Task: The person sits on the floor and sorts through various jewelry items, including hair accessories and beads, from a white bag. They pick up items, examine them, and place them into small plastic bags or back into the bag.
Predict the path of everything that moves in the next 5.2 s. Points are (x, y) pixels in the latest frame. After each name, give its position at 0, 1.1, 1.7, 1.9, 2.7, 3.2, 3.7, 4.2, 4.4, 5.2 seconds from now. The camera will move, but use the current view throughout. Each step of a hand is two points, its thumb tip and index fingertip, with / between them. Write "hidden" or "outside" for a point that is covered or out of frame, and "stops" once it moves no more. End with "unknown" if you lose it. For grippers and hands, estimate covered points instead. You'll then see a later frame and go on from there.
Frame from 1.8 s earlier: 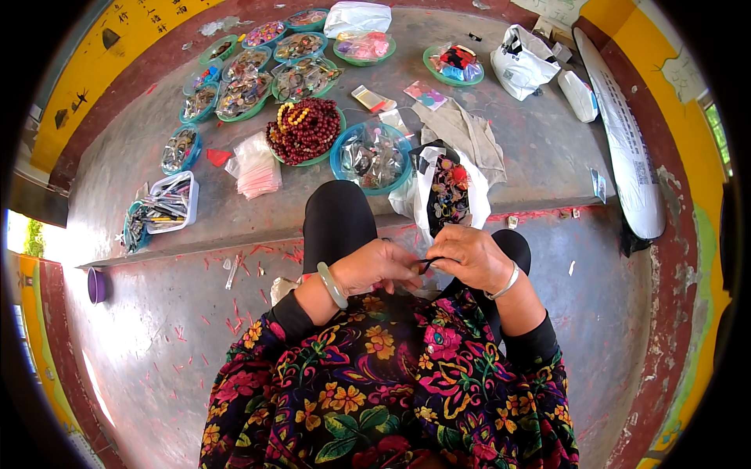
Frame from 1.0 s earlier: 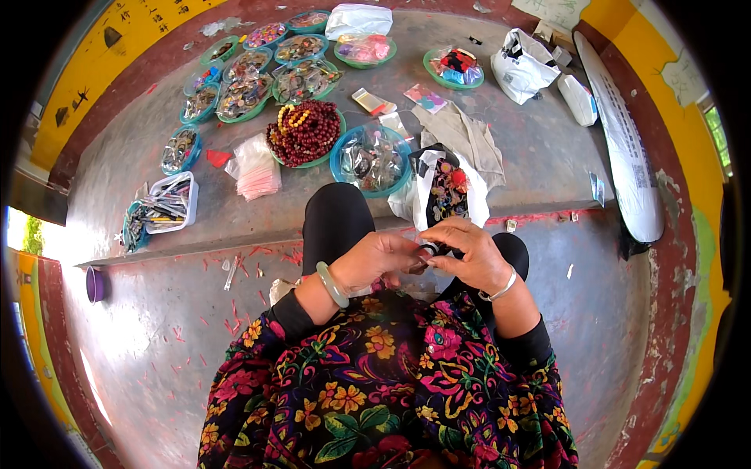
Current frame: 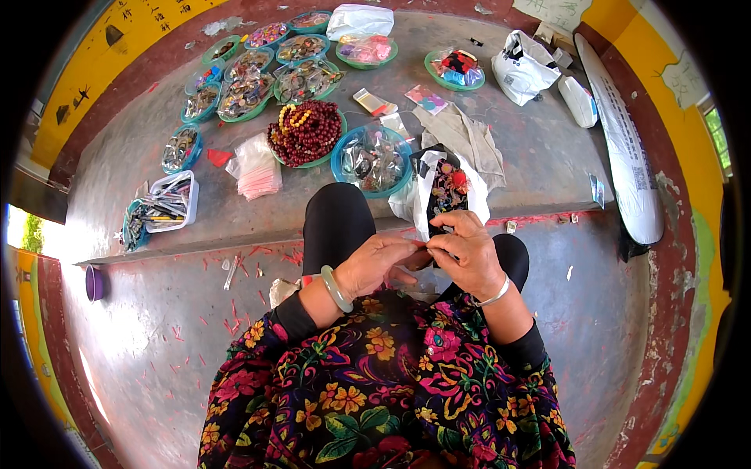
black hair tie: (425, 257) (413, 261) (415, 263) (415, 263) (416, 257) (418, 253) (427, 239) (419, 242) (415, 240) (417, 259)
small clear plastic bag: (417, 258) (413, 252) (415, 254) (415, 254) (415, 249) (417, 246) (430, 232) (419, 235) (416, 233) (417, 249)
left hand: (410, 244)/(427, 247) (406, 233)/(423, 232) (410, 236)/(426, 235) (411, 237)/(427, 235) (403, 230)/(423, 228) (401, 230)/(421, 224) (424, 262)/(430, 251) (430, 256)/(435, 253) (429, 254)/(431, 251) (408, 235)/(414, 237)
right hand: (438, 252)/(437, 243) (430, 255)/(430, 240) (430, 255)/(427, 242) (429, 256)/(427, 246) (422, 249)/(425, 241) (426, 241)/(427, 233) (446, 227)/(446, 226) (432, 236)/(431, 233) (431, 234)/(430, 233) (429, 239)/(429, 240)

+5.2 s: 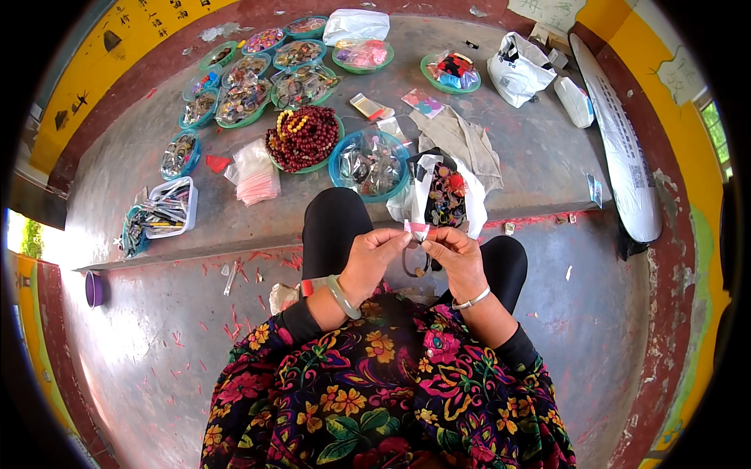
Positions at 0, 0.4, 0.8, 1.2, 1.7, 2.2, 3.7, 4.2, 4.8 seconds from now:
small clear plastic bag: (415, 252) (421, 253) (424, 251) (427, 251) (425, 256) (421, 261) (419, 274) stops
left hand: (405, 238)/(411, 240) (413, 244)/(420, 242) (417, 236)/(425, 233) (418, 234)/(425, 231) (415, 239)/(425, 235) (420, 243)/(432, 237) (418, 261)/(425, 254) stops
right hand: (426, 242)/(427, 242) (429, 244)/(429, 243) (433, 243)/(434, 241) (439, 243)/(439, 241) (444, 242)/(441, 242) (433, 246)/(432, 239) (430, 258)/(433, 259) stops

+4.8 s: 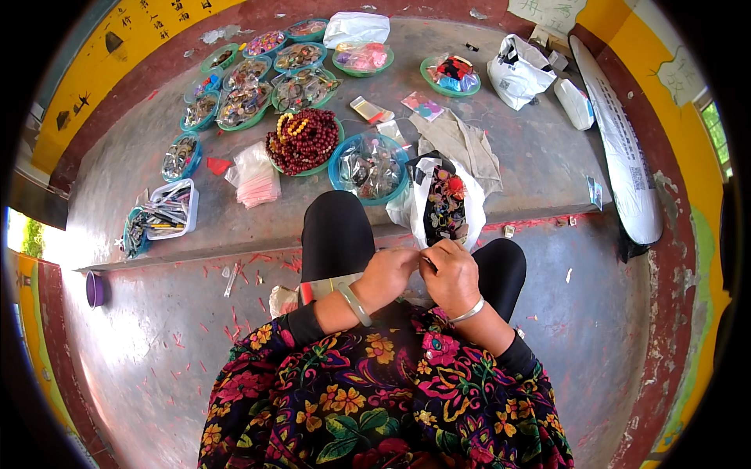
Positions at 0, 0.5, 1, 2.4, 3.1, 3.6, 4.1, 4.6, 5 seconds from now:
black hair tie: hidden hidden hidden (411, 269) (422, 265) (426, 270) (424, 275) (424, 281) (426, 282)
small clear plastic bag: (417, 278) (416, 279) (420, 274) (412, 267) (423, 260) (426, 263) (424, 269) (424, 275) (426, 277)
left hand: (415, 266)/(421, 257) (416, 264)/(421, 259) (417, 259)/(420, 255) (405, 250)/(415, 252) (411, 242)/(423, 243) (421, 248)/(428, 246) (419, 254)/(425, 254) (416, 257)/(424, 253) (412, 254)/(424, 248)
right hand: (428, 260)/(430, 259) (428, 260)/(430, 259) (432, 254)/(432, 251) (550, 294)/(543, 291) (446, 258)/(446, 252) (440, 257)/(440, 254) (438, 258)/(437, 254) (440, 263)/(436, 255) (440, 265)/(437, 260)

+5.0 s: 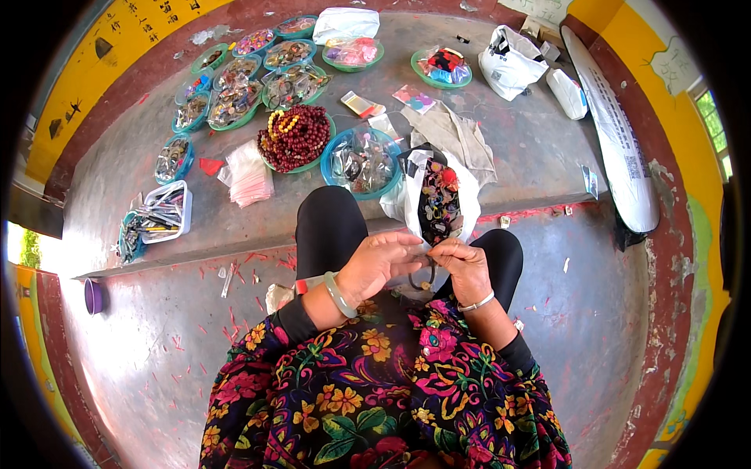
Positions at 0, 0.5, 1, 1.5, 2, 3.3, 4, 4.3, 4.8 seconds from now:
black hair tie: (421, 276) (420, 275) (420, 268) (421, 272) (424, 270) (420, 274) (426, 270) (424, 269) (403, 236)
small clear plastic bag: (421, 270) (420, 270) (420, 265) (421, 269) (424, 269) (420, 273) (426, 269) (424, 268) (404, 236)
left hand: (407, 247)/(419, 241) (412, 248)/(419, 249) (415, 248)/(420, 248) (413, 249)/(422, 251) (424, 263)/(426, 254) (422, 265)/(420, 265) (419, 253)/(419, 259) (417, 251)/(417, 258) (387, 222)/(390, 223)

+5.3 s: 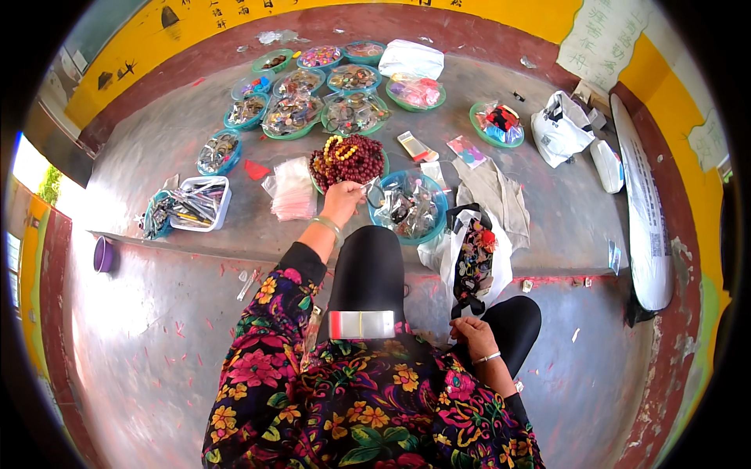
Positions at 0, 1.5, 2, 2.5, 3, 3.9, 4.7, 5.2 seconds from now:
stack of clear bags with red strips: (361, 325) (370, 323) (367, 316) (371, 326) (393, 334) (467, 263) (477, 241) (479, 252)
white tote bag of hair accessories: (472, 259) (472, 259) (472, 259) (469, 256) (473, 222) (485, 237) (506, 219) (508, 221)
left hand: (364, 190)/(366, 192) (365, 336)/(361, 312) (366, 324)/(358, 307) (370, 332)/(368, 315) (392, 339)/(392, 324) (454, 264)/(457, 254) (463, 253)/(464, 245) (463, 263)/(465, 255)
right hand: (459, 321)/(452, 325) (447, 329)/(442, 333) (449, 338)/(451, 337) (469, 306)/(471, 314) (519, 226)/(514, 230) (525, 238)/(533, 238) (556, 213)/(557, 213) (518, 247)/(515, 246)

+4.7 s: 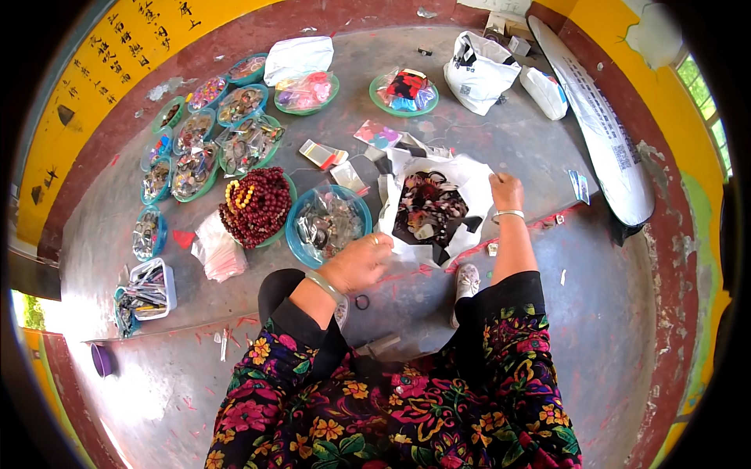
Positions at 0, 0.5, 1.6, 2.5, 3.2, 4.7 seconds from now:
stack of clear bags with red strips: (400, 251) (407, 262) (397, 264) (384, 292) (373, 295) (366, 255)
left hand: (390, 269)/(388, 258) (394, 278)/(393, 269) (386, 280)/(382, 271) (378, 298)/(387, 285) (374, 299)/(379, 288) (366, 260)/(374, 249)
right hand: (493, 175)/(495, 173) (458, 231)/(455, 229) (498, 269)/(497, 269) (404, 282)/(391, 281) (389, 278)/(394, 282) (380, 242)/(383, 240)

